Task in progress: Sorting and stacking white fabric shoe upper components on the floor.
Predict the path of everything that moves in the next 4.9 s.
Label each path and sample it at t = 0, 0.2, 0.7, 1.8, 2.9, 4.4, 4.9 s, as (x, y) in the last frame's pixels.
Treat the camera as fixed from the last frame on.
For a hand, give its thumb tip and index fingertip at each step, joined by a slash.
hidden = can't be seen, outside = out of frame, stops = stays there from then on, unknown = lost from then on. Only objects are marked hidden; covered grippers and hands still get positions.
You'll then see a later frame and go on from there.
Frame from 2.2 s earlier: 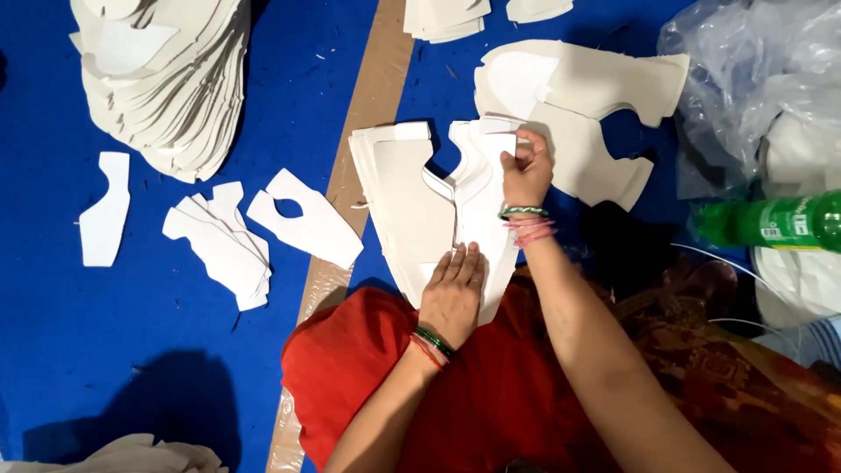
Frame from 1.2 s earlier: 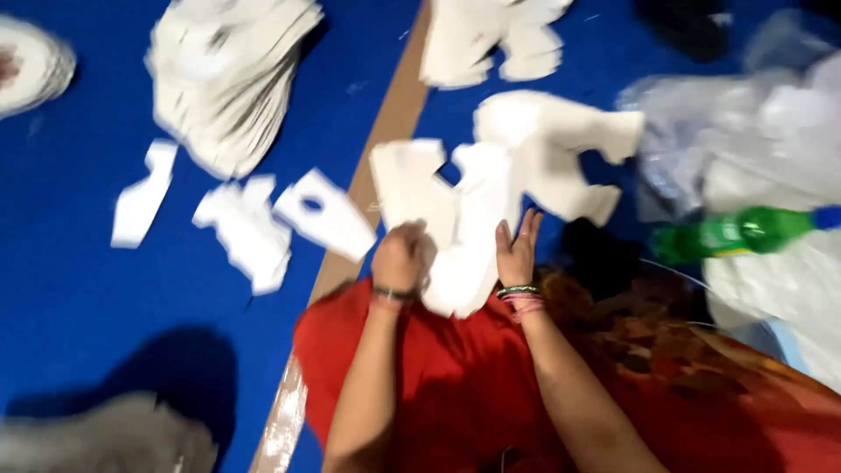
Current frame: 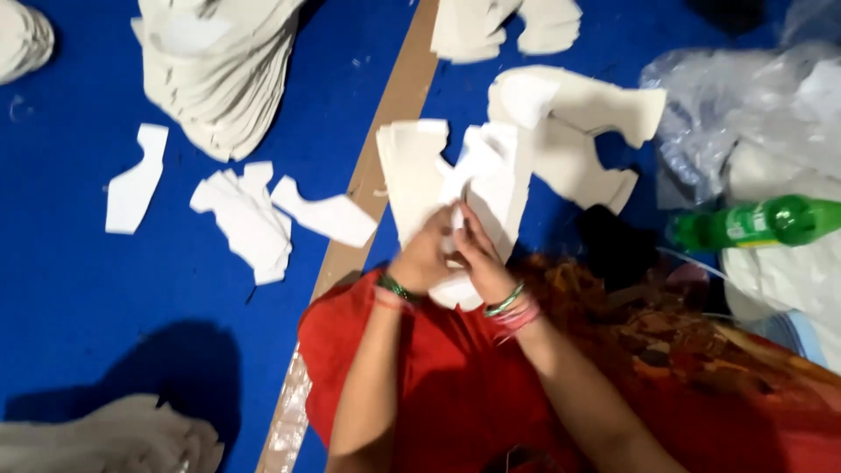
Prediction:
white fabric side piece: (456, 223) (470, 222) (409, 196) (430, 203) (427, 209) (427, 217) (427, 218)
left hand: (469, 261)/(458, 202) (456, 241)/(424, 223) (410, 217)/(402, 212) (429, 227)/(422, 220) (418, 219)/(407, 210) (407, 187)/(406, 184) (402, 175)/(395, 174)
right hand: (463, 234)/(459, 208) (477, 243)/(476, 218) (455, 278)/(451, 261) (457, 288)/(452, 270) (456, 290)/(445, 266) stops

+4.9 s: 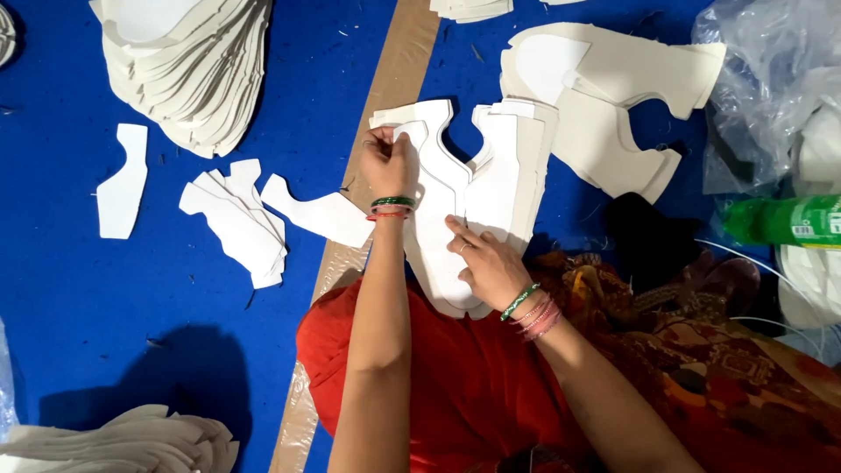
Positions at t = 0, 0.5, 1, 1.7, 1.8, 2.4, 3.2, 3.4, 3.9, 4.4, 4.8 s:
cream fabric shoe upper: (591, 92) (591, 92) (585, 51) (521, 53) (489, 153) (451, 201) (453, 205) (453, 205) (460, 202) (439, 199) (439, 199)
white fabric side piece: (319, 214) (319, 214) (319, 214) (319, 214) (319, 214) (319, 214) (312, 207) (324, 200) (562, 194) (531, 181) (527, 173)
left hand: (404, 134)/(395, 133) (410, 132)/(400, 126) (416, 176)/(387, 140) (376, 133)/(411, 98) (373, 137)/(426, 101) (408, 190)/(384, 158) (314, 194)/(287, 203) (315, 194)/(289, 200) (432, 193)/(393, 168) (490, 271)/(469, 225) (488, 277)/(470, 234)
right hand: (466, 276)/(456, 251) (464, 273)/(452, 247) (564, 87)/(568, 71) (569, 86)/(546, 82) (544, 146)/(540, 146) (531, 157)/(530, 123) (491, 211)/(532, 174) (493, 217)/(514, 180) (551, 192)/(553, 172) (524, 193)/(545, 162) (526, 185)/(546, 156)

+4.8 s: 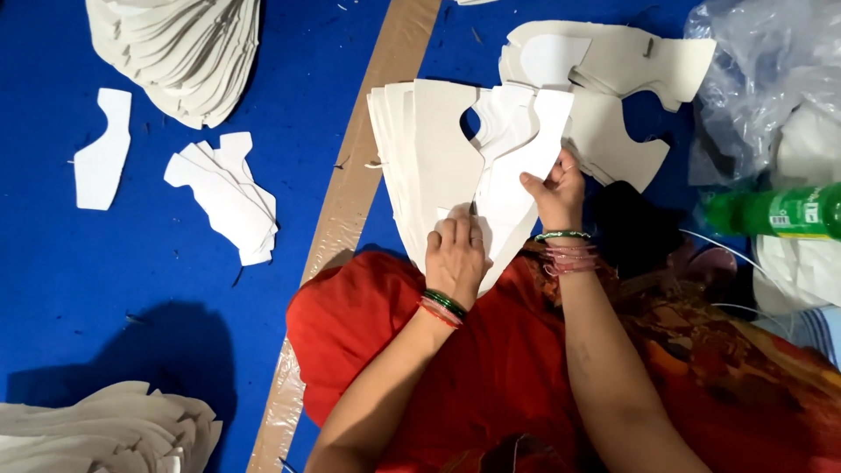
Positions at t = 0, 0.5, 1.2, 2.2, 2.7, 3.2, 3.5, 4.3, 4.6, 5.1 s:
white fabric side piece: (526, 160) (524, 163) (523, 162) (512, 170) (499, 174) (495, 182) (498, 156) stops
white fabric side piece: hidden hidden hidden hidden hidden (203, 221) (203, 221) (181, 207) (176, 204) (154, 227)
left hand: (485, 264)/(469, 221) (484, 264)/(468, 218) (486, 264)/(470, 217) (506, 265)/(498, 201) (498, 270)/(491, 206) (496, 263)/(485, 206) (434, 205)/(389, 176) (233, 203)/(194, 215) (209, 197)/(211, 214) (199, 219)/(177, 223)
right hand: (522, 175)/(542, 147) (523, 174)/(539, 145) (521, 174)/(540, 146) (532, 121)/(535, 114) (514, 125)/(522, 109) (515, 129)/(514, 117) (505, 171)/(521, 147) (454, 215)/(470, 171) (453, 215)/(468, 172) (451, 235)/(452, 215)

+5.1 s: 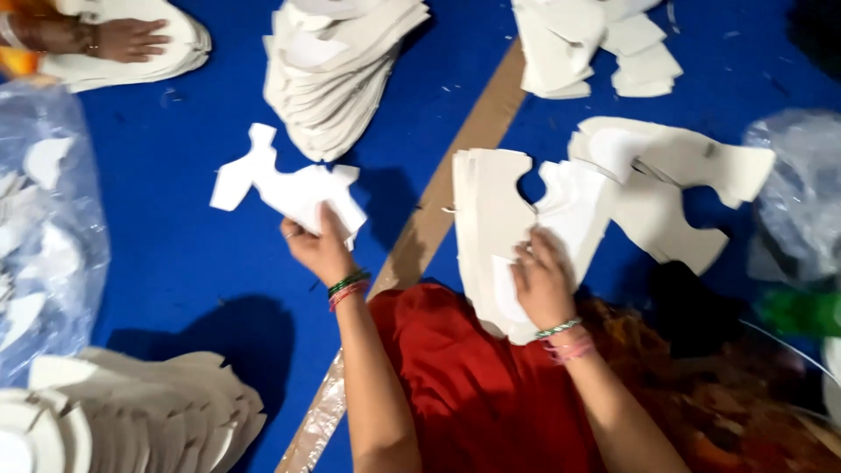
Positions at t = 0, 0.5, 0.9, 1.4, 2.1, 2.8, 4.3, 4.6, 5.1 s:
white fabric side piece: (305, 197) (501, 191) (511, 198) (510, 201) (515, 199) (518, 198) (515, 210) stops
cream fabric shoe upper: (647, 173) (647, 173) (647, 173) (647, 173) (647, 173) (647, 173) (647, 173) (647, 173) (673, 146)
left hand: (321, 205)/(304, 206) (504, 220)/(499, 210) (513, 230)/(503, 219) (511, 233)/(499, 221) (515, 232)/(505, 219) (518, 204)/(515, 193) (508, 166)/(496, 152) (530, 179)/(518, 145) (539, 198)/(520, 156)
right hand: (513, 266)/(517, 249) (513, 280)/(519, 265) (508, 280)/(521, 263) (508, 283)/(520, 265) (509, 281)/(521, 259) (510, 282)/(516, 258) (511, 287)/(521, 266) (516, 276)/(523, 255) (641, 186)/(661, 150)

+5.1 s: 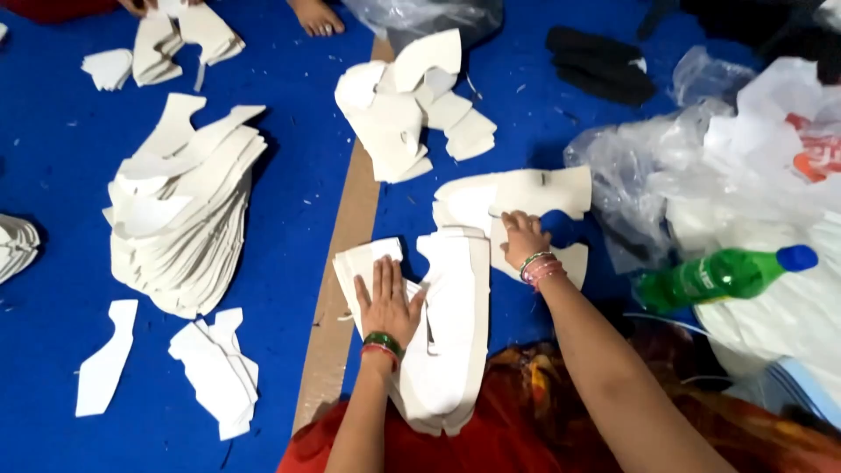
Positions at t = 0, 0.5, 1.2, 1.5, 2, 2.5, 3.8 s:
cream fabric shoe upper: (510, 210) (524, 216) (410, 321) (424, 330) (430, 318) (414, 314) (412, 307)
white fabric side piece: hidden hidden hidden hidden (218, 363) (218, 363) (404, 305)
left hand: (421, 290)/(392, 261) (406, 297)/(396, 276) (396, 327)/(391, 310) (397, 317)/(380, 287) (406, 332)/(365, 295) (369, 312)/(344, 300) (425, 335)/(417, 323)
right hand: (503, 247)/(504, 215) (521, 201)/(511, 184) (464, 293)/(456, 275) (503, 286)/(468, 283) (471, 320)/(474, 299) (465, 299)/(488, 274) (437, 326)/(434, 292)

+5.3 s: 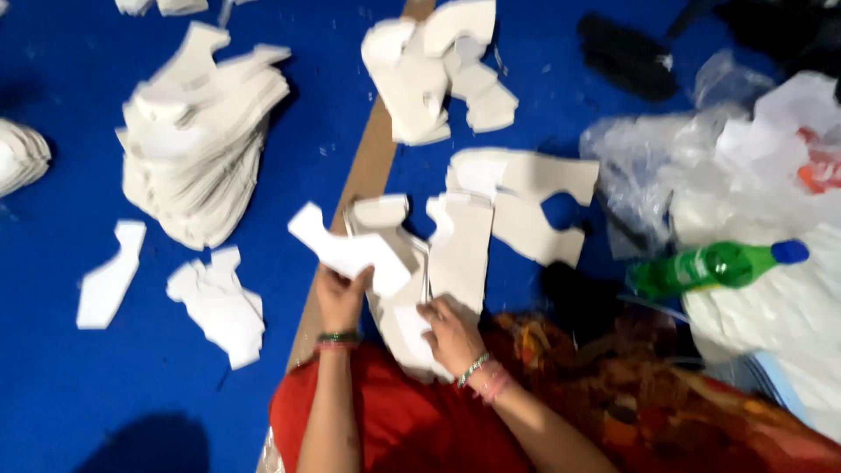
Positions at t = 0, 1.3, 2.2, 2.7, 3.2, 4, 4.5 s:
white fabric side piece: (355, 254) (393, 252) (405, 261) (401, 263) (402, 279) (398, 279) (396, 292)
left hand: (369, 266)/(348, 250) (400, 275)/(389, 261) (403, 283)/(386, 263) (398, 281)/(388, 264) (395, 240)/(371, 226) (384, 233)/(361, 209) (307, 267)/(272, 254)
right hand: (425, 333)/(419, 306) (426, 343)/(425, 323) (426, 345)/(420, 314) (425, 349)/(417, 318) (427, 357)/(419, 327) (421, 357)/(412, 326) (421, 363)/(413, 331)

